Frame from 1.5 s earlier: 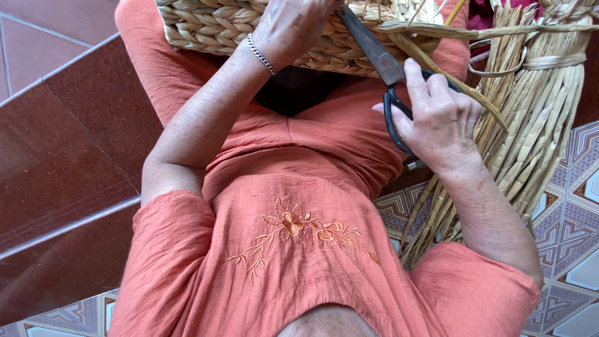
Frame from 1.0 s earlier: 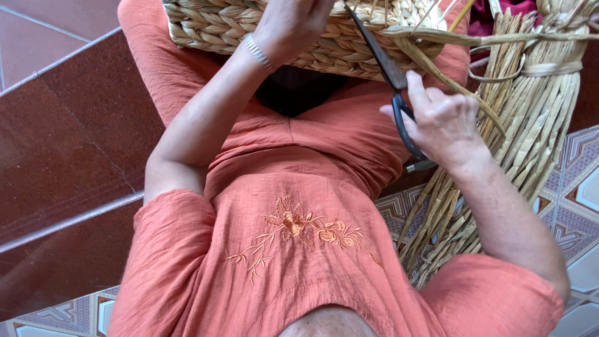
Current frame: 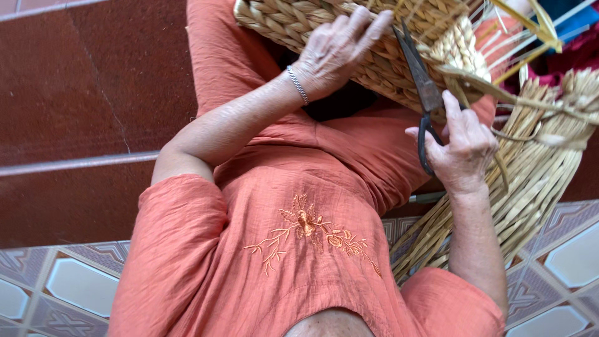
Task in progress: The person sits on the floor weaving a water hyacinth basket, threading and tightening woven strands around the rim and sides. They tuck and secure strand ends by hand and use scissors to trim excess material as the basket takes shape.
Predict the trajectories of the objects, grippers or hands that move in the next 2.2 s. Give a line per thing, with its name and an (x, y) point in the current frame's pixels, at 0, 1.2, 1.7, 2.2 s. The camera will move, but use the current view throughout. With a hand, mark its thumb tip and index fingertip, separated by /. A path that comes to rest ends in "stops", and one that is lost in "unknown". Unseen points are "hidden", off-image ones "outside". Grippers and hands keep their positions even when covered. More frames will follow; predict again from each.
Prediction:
woven water hyacinth basket: (365, 47) (376, 51) (376, 44) (377, 36)
black-handled scissors: (430, 98) (403, 116) (386, 66) (367, 42)
left hand: (356, 40)/(386, 15) outside/(330, 1) unknown
right hand: (407, 128)/(449, 94) (386, 149)/(421, 113) (373, 106)/(413, 62) (359, 91)/(394, 45)

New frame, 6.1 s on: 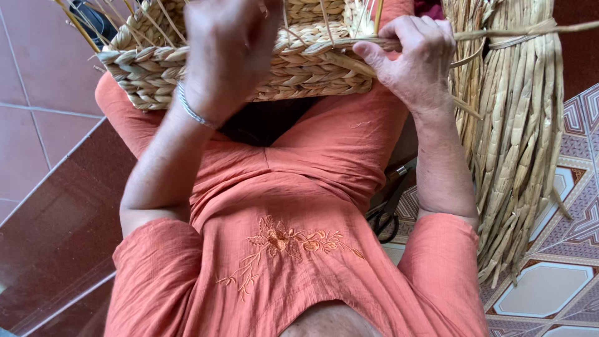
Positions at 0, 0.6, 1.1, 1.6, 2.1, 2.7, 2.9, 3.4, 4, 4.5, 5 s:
woven water hyacinth basket: (257, 51) (240, 56) (234, 56) (232, 55) (231, 56) (231, 59) (232, 59) (231, 57) (227, 61) (228, 62) (229, 46)
left hand: (285, 32)/(281, 27) (338, 28)/(331, 20) (344, 47)/(352, 31) (351, 37)/(347, 32) (349, 30)/(343, 14) (354, 50)/(357, 39) (350, 57)/(348, 55) (355, 18)/(348, 14) (349, 24)/(359, 7) (360, 51)/(374, 26) (362, 10)/outside
right hand: (359, 49)/(389, 40) (361, 57)/(383, 63) (397, 94)/(408, 83) (379, 48)/(386, 45) (370, 44)/(370, 43) (379, 31)/(381, 17) (362, 25)/(376, 21) (399, 41)/(413, 56) (467, 74)/(474, 87) (420, 72)/(415, 60) (380, 8)/(385, 1)

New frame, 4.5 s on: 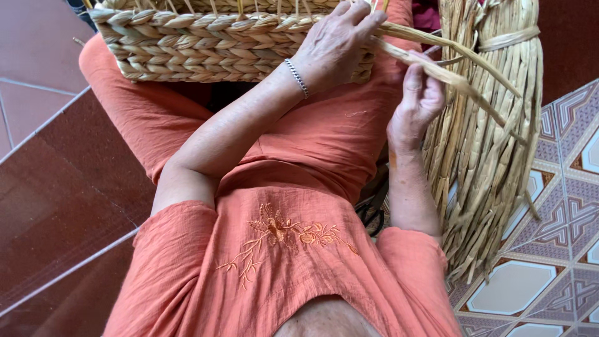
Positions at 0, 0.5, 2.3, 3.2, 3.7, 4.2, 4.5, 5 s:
woven water hyacinth basket: (229, 39) (229, 26) (251, 56) (225, 38) (219, 25) outside (323, 29) (310, 46)
left hand: (361, 40)/(377, 16) (364, 3)/outside (213, 38)/(220, 37) (360, 13)/(354, 34) outside outside outside (209, 25)/(167, 5)
right hand: (417, 64)/(413, 52) outside (510, 64)/(493, 49) (404, 13)/(396, 22) outside outside (386, 72)/(435, 34) (391, 87)/(437, 67)

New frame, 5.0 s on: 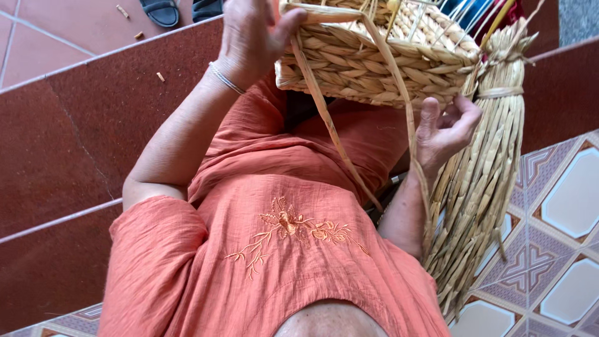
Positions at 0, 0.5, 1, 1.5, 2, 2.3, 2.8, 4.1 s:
woven water hyacinth basket: (374, 51) (383, 40) (393, 42) (403, 42) (392, 47) (394, 54) (399, 61) (383, 82)
left hand: (306, 11)/outside (310, 18)/outside outside (329, 30)/(338, 4) (330, 25)/(316, 27) (345, 2)/(341, 4) (351, 11)/(346, 15) (343, 48)/(343, 42)
right hand: (426, 101)/(457, 97) (409, 96)/(398, 98) outside (327, 32)/(321, 21) (374, 21)/(399, 36) (385, 64)/(395, 84) (351, 111)/(360, 84) (363, 53)/(368, 58)

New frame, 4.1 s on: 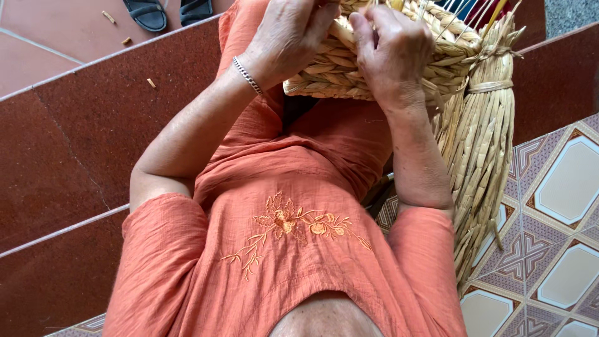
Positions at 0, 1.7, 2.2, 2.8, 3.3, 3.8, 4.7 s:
woven water hyacinth basket: (379, 51) (372, 57) (380, 74) (357, 84) (352, 88) (365, 64) (372, 47)
thin brown water hyacinth strand: hidden hidden hidden hidden (424, 186) (367, 131) (357, 63)
left hand: (332, 8)/(331, 1) (342, 17)/outside (326, 33)/(308, 29) (294, 32)/(298, 31) (294, 24)/(291, 20) (351, 120)/(361, 106) (327, 50)/(335, 32)
right hand: (355, 19)/(361, 25) (356, 83)/(388, 68) (386, 115)/(395, 120) (435, 121)/(433, 123) (423, 191)/(423, 184) (378, 148)/(387, 123) (371, 29)/(375, 37)

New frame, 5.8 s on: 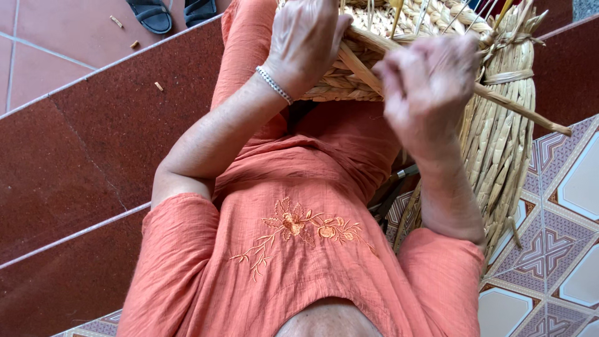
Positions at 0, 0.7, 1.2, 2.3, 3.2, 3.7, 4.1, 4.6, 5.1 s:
woven water hyacinth basket: (374, 51) (382, 52) (377, 42) (375, 48) (368, 60) (375, 54) (380, 51) (383, 45) (374, 67)
thin brown water hyacinth strand: (365, 73) (418, 77) hidden (388, 80) (386, 93) (434, 116) (466, 143) (385, 77) (373, 125)
left hand: (348, 16)/outside (338, 46)/(361, 22) (344, 20)/outside (351, 47)/(355, 39) (350, 16)/(341, 12) (357, 17)/(349, 17) unknown
right hand: (380, 62)/(397, 61) (531, 76)/(509, 55) (376, 21)/(376, 1) (380, 26)/(407, 19) (405, 107)/(439, 87) (481, 153)/(485, 146) (561, 133)/(577, 123) (379, 58)/(382, 51) (364, 76)/(382, 61)

